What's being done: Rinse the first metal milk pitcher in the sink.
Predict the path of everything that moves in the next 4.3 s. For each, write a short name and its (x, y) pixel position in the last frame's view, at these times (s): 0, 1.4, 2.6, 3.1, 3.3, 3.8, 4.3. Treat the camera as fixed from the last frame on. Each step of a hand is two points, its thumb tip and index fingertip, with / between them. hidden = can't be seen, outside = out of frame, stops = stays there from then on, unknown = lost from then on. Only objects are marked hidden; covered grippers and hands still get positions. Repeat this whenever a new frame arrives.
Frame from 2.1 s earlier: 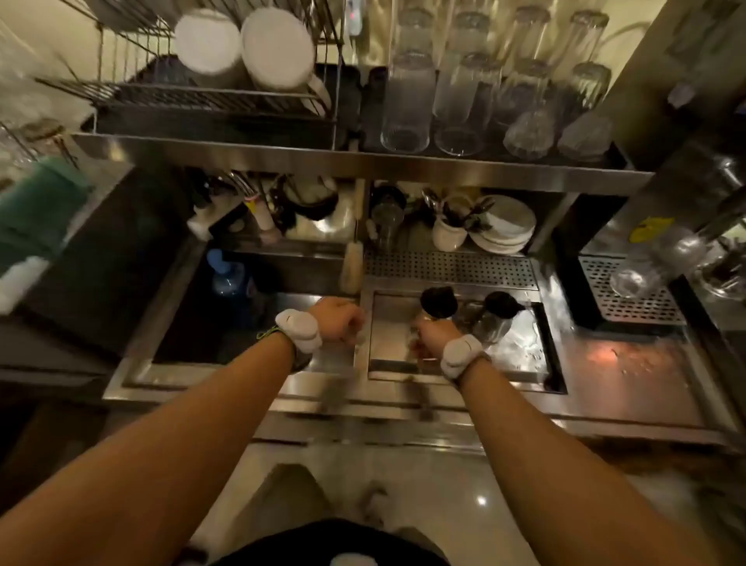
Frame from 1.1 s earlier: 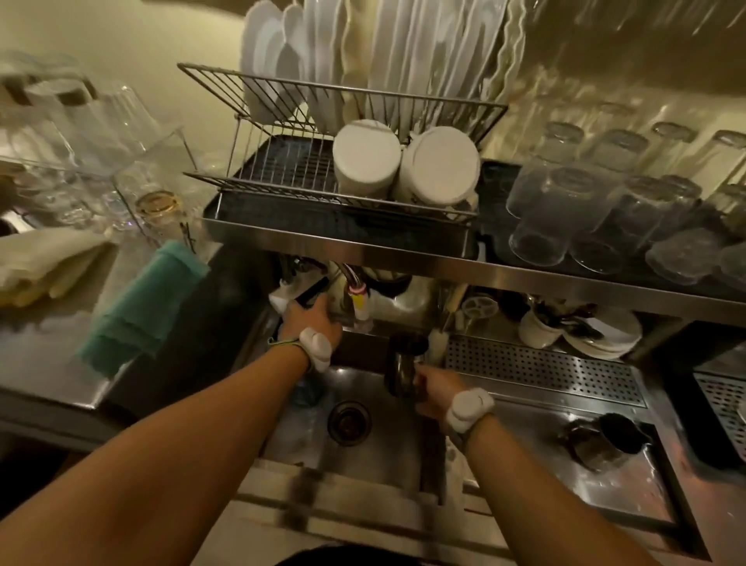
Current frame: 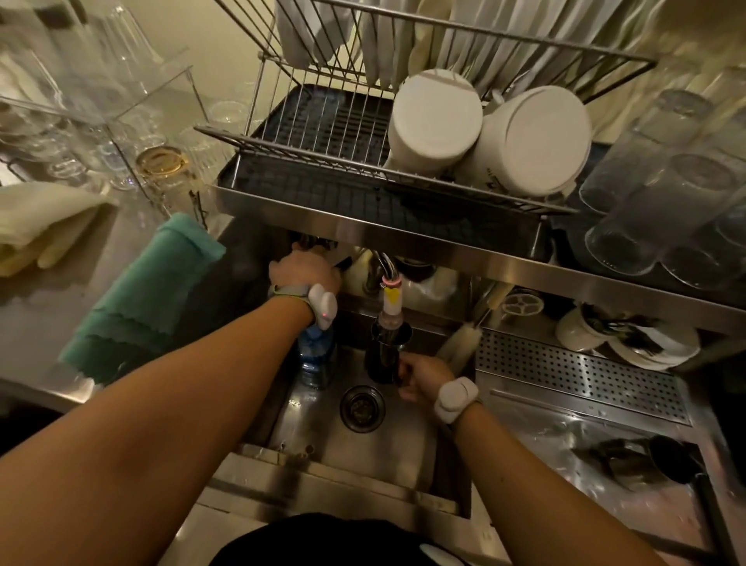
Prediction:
larger steel milk pitcher: (387, 350) (381, 350) (376, 367) (371, 388) (379, 384) (382, 388) (379, 357)
left hand: (335, 266)/(321, 262) (349, 348)/(342, 359) (369, 362)/(353, 343) (374, 364)/(357, 347) (357, 341)/(347, 343) (352, 348)/(344, 350) (349, 346)/(338, 357)
right hand: (399, 354)/(402, 374) (401, 356)/(393, 367) (399, 350)/(398, 376) (405, 357)/(402, 383) (415, 373)/(406, 393) (415, 380)/(403, 395) (401, 362)/(400, 373)

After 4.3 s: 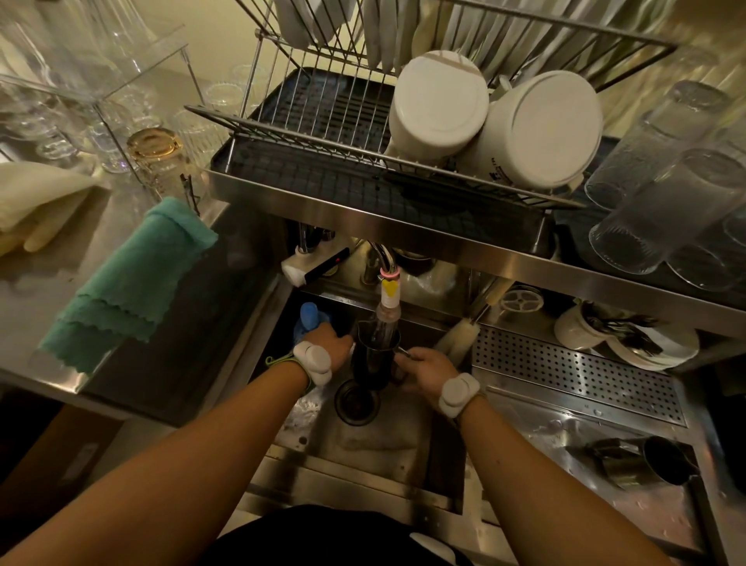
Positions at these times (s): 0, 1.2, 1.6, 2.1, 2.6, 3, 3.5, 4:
larger steel milk pitcher: (374, 351) (373, 355) (375, 331) (376, 352) (382, 360) (390, 368) (372, 385) (381, 354)
left hand: (344, 339)/(333, 350) (325, 349)/(327, 366) (320, 353)/(328, 365) (339, 357)/(336, 357) (332, 353)/(329, 357) (336, 351)/(329, 355) (337, 351)/(332, 356) (329, 349)/(327, 354)
right hand: (397, 357)/(395, 368) (390, 369)/(386, 375) (389, 338)/(387, 338) (393, 366)/(391, 368) (411, 351)/(404, 365) (422, 386)/(412, 386) (401, 372)/(397, 381) (394, 357)/(401, 370)

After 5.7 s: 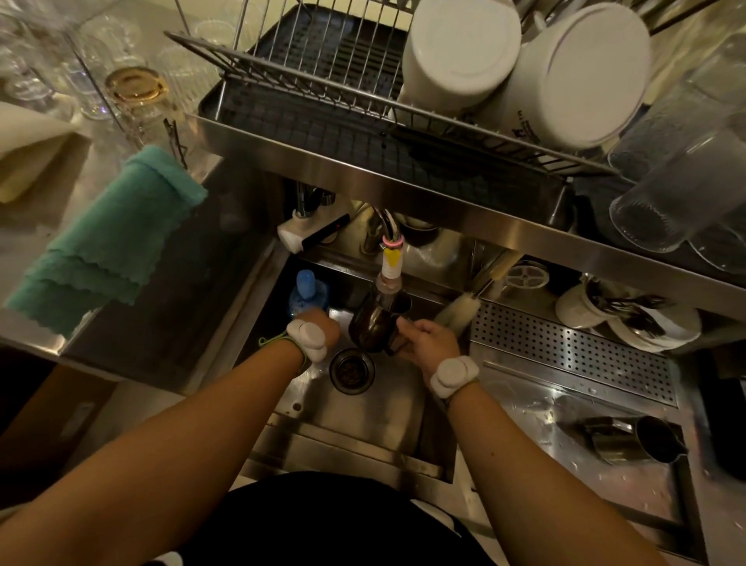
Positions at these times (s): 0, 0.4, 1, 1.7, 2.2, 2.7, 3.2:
larger steel milk pitcher: (379, 321) (381, 342) (373, 331) (408, 316) (392, 310) (385, 303) (382, 313)
right hand: (396, 323)/(397, 335) (417, 346)/(404, 348) (400, 340)/(390, 343) (431, 334)/(418, 333) (402, 336)/(391, 337) (406, 334)/(393, 339) (401, 315)/(403, 314)

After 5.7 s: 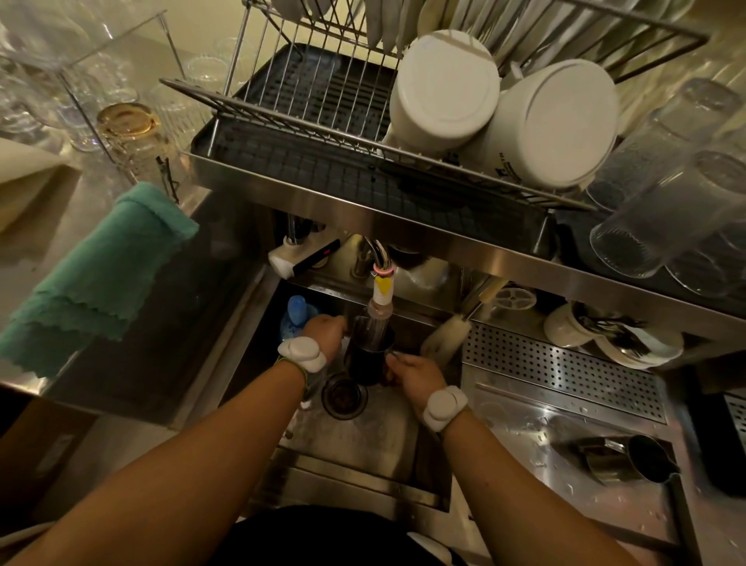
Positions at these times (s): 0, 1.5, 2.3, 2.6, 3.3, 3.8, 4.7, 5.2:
larger steel milk pitcher: (369, 351) (373, 335) (365, 355) (371, 344) (381, 383) (393, 380) (511, 399) (523, 415)
left hand: (339, 329)/(344, 328) (324, 273)/(296, 246) (327, 255)/(310, 232) (332, 260)/(303, 238) (348, 270)/(334, 245) (335, 263)/(325, 275) (342, 329)/(328, 332) (441, 413)/(430, 421)
right hand: (387, 356)/(380, 370) (391, 359)/(377, 352) (388, 351)/(385, 358) (392, 351)/(392, 359) (422, 393)/(419, 393) (436, 376)/(423, 390) (543, 419)/(545, 421) unknown

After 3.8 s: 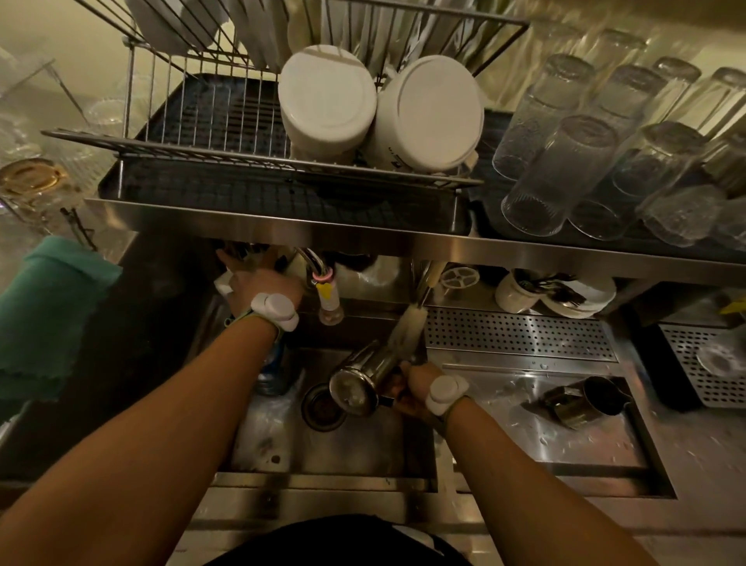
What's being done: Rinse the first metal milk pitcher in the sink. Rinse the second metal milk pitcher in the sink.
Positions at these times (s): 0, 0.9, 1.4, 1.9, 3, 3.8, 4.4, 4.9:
larger steel milk pitcher: (364, 379) (474, 371) (487, 381) stops
smaller steel milk pitcher: (586, 401) (586, 401) (586, 401) (589, 399) (354, 362) (328, 359) (325, 347) (322, 352)
left hand: (281, 279)/(275, 292) (300, 341)/(288, 347) (411, 399)/(404, 410) (448, 405)/(444, 412) (347, 343)/(356, 366) (296, 371)/(297, 376) (294, 363)/(296, 370) (299, 371)/(298, 381)
right hand: (401, 366)/(391, 382) (504, 383)/(505, 384) unknown

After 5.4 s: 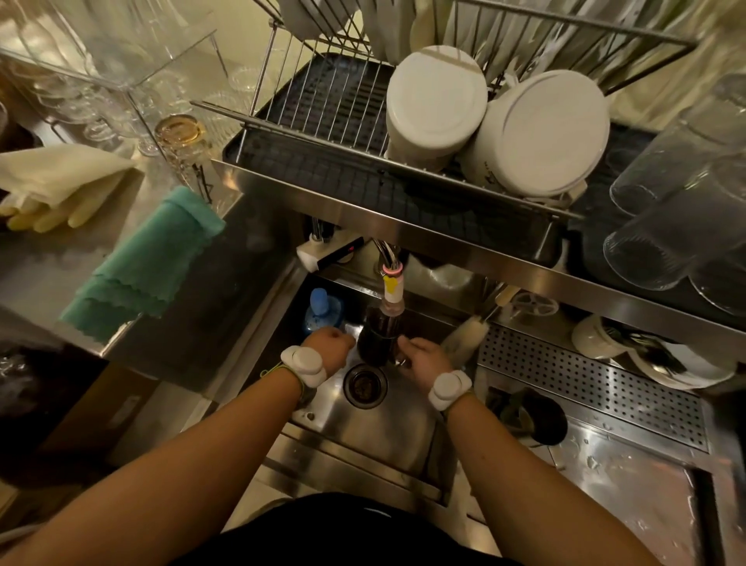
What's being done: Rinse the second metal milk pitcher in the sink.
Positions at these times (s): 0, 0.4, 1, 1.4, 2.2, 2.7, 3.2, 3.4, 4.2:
smaller steel milk pitcher: (379, 337) (385, 336) (375, 337) (378, 357) (374, 338) (376, 313) (395, 339) (373, 330) (384, 340)
right hand: (398, 339)/(392, 348) (397, 338)/(395, 341) (399, 340)/(393, 353) (410, 369)/(395, 371) (395, 345)/(397, 358) (397, 323)/(392, 330) (415, 350)/(409, 356) (398, 341)/(393, 342) (406, 339)/(403, 351)

